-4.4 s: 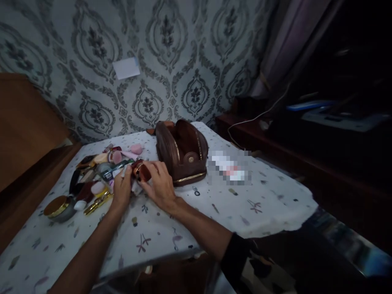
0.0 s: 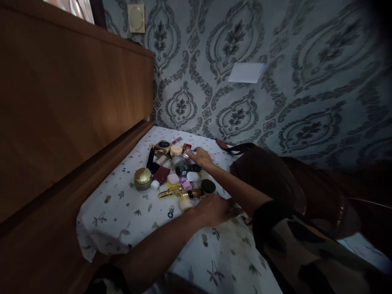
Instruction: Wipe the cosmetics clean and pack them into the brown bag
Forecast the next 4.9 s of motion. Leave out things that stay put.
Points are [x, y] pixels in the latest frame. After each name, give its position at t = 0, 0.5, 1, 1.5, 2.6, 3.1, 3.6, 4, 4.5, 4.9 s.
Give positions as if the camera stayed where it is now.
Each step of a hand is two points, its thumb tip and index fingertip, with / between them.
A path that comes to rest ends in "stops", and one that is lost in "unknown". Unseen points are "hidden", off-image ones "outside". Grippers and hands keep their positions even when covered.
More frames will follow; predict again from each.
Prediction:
round pink compact: [194, 153] [189, 153] [211, 154] [231, 196] [240, 212] [247, 215] [248, 214] [249, 219] [247, 220] [246, 223]
white wipe: [234, 213] [236, 217] [237, 221] [154, 147] [139, 159] [182, 158] [224, 179] [233, 195] [238, 207] [236, 210]
black cosmetic tube: [151, 158] [151, 158] [151, 158] hidden [145, 148] [203, 163] stops
left hand: [242, 213]/[233, 205] [243, 213]/[227, 210] [242, 219]/[231, 216] [158, 146]/[158, 152] [150, 150]/[144, 152] [191, 146]/[182, 150] [229, 176]/[222, 179] [229, 193]/[227, 194] [232, 206]/[243, 200] [242, 214]/[237, 206]
right hand: [187, 152]/[193, 152] [186, 153]/[188, 152] [214, 160]/[219, 156] [235, 202]/[229, 191] [242, 215]/[233, 202] [248, 220]/[236, 206] [246, 218]/[237, 205] [245, 219]/[239, 206] [253, 219]/[246, 210] [252, 225]/[242, 212]

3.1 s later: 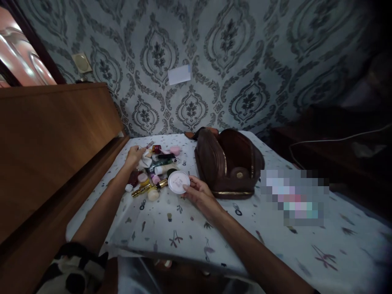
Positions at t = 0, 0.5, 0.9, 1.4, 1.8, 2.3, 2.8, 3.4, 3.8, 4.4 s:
round pink compact: [178, 182] [180, 181] [182, 184] [180, 185] [178, 188] [179, 183] [187, 179] [180, 184] [188, 183] [177, 182]
white wipe: [146, 158] [164, 163] [181, 173] [179, 179] [176, 182] [172, 173] [180, 179] [172, 176] [181, 181] [167, 175]
left hand: [149, 146]/[144, 152] [163, 159]/[166, 163] [174, 172]/[178, 174] [174, 180]/[182, 173] [179, 183]/[178, 179] [171, 173]/[174, 168] [179, 183]/[182, 174] [171, 173]/[176, 170] [183, 184]/[187, 174] [165, 170]/[174, 172]
right hand: [182, 185]/[181, 180] [183, 185]/[181, 179] [182, 185]/[183, 179] [186, 184]/[186, 180] [183, 187]/[185, 182] [186, 182]/[184, 175] [193, 172]/[188, 174] [178, 190]/[180, 169] [179, 190]/[183, 173] [174, 194]/[181, 177]

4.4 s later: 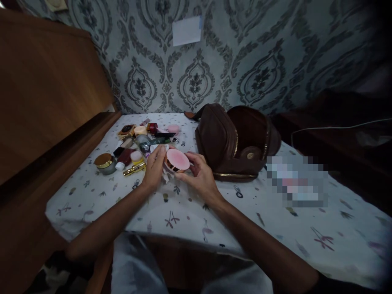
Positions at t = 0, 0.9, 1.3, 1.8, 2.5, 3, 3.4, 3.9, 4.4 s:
round pink compact: [178, 160] [178, 165] [182, 168] [187, 168] [172, 178] [186, 169] [193, 162] [195, 155] [190, 164]
white wipe: [165, 153] [172, 157] [172, 160] [180, 166] [172, 159] [181, 160] [183, 162] [174, 159] [174, 158]
left hand: [163, 146]/[173, 150] [172, 152]/[182, 152] [172, 160]/[176, 147] [185, 167]/[186, 162] [176, 156]/[174, 158] [180, 156]/[187, 152] [184, 164]/[192, 150] [180, 161]/[184, 145] [180, 157]/[180, 148]
right hand: [174, 174]/[182, 155] [178, 174]/[180, 158] [173, 179]/[180, 159] [175, 178]/[183, 152] [167, 191]/[169, 165] [172, 178]/[184, 154] [180, 170]/[188, 149] [190, 168]/[188, 153] [186, 171]/[182, 152]

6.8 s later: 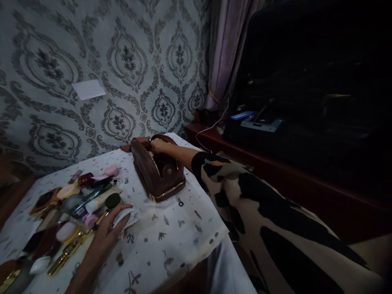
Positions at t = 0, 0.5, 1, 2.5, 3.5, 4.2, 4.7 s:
white wipe: [126, 218] [127, 217] [127, 217] [71, 217] [60, 201] [63, 194] [65, 199]
frosted jar with gold lid: [72, 204] [72, 204] [72, 204] hidden hidden hidden [79, 193]
left hand: [131, 215]/[132, 208] [130, 216]/[132, 208] [129, 214]/[132, 208] [66, 225]/[73, 208] [57, 215]/[71, 195] [67, 216]/[76, 195] [87, 198]/[74, 183]
right hand: [152, 153]/[153, 149] [150, 158]/[147, 158] [143, 140]/[142, 140] [114, 205]/[116, 209] [112, 211]/[113, 214] [112, 211]/[112, 214] [112, 205]/[111, 202]

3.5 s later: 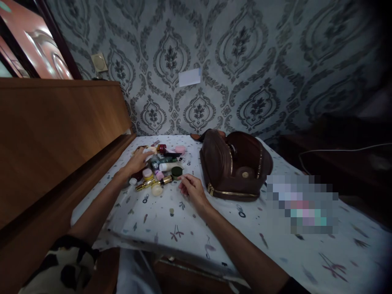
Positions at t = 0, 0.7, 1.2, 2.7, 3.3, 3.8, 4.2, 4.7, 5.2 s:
white wipe: [149, 154] [151, 150] [155, 154] [178, 166] [174, 169] [180, 167] [179, 166] [176, 173] [175, 171]
frosted jar with gold lid: hidden hidden [163, 153] [186, 175] [186, 169] [188, 172] stops
left hand: [145, 161]/[154, 154] [149, 165]/[156, 155] [165, 159]/[161, 146] [181, 164]/[184, 167] [178, 162]/[180, 164] [183, 168]/[187, 162] [184, 168]/[187, 161] [184, 166]/[184, 162] [183, 167]/[174, 173]
right hand: [179, 177]/[178, 180] [179, 177]/[177, 180] [182, 173]/[180, 171] [178, 183]/[188, 166] [187, 171]/[190, 166] [190, 169]/[190, 168] [191, 166]/[184, 170] [189, 170]/[191, 167] [184, 172]/[193, 168]

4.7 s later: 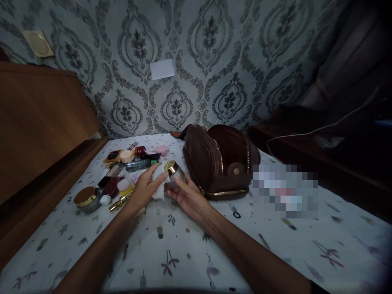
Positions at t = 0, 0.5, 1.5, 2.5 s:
frosted jar with gold lid: [175, 173] [176, 176] [171, 186] [175, 176]
left hand: [167, 172]/[167, 166] [166, 173]/[156, 182] [166, 172]/[167, 173] [170, 177]/[169, 174]
right hand: [174, 176]/[176, 171] [168, 179]/[178, 171] [163, 196]/[171, 178] [178, 171]/[175, 170]

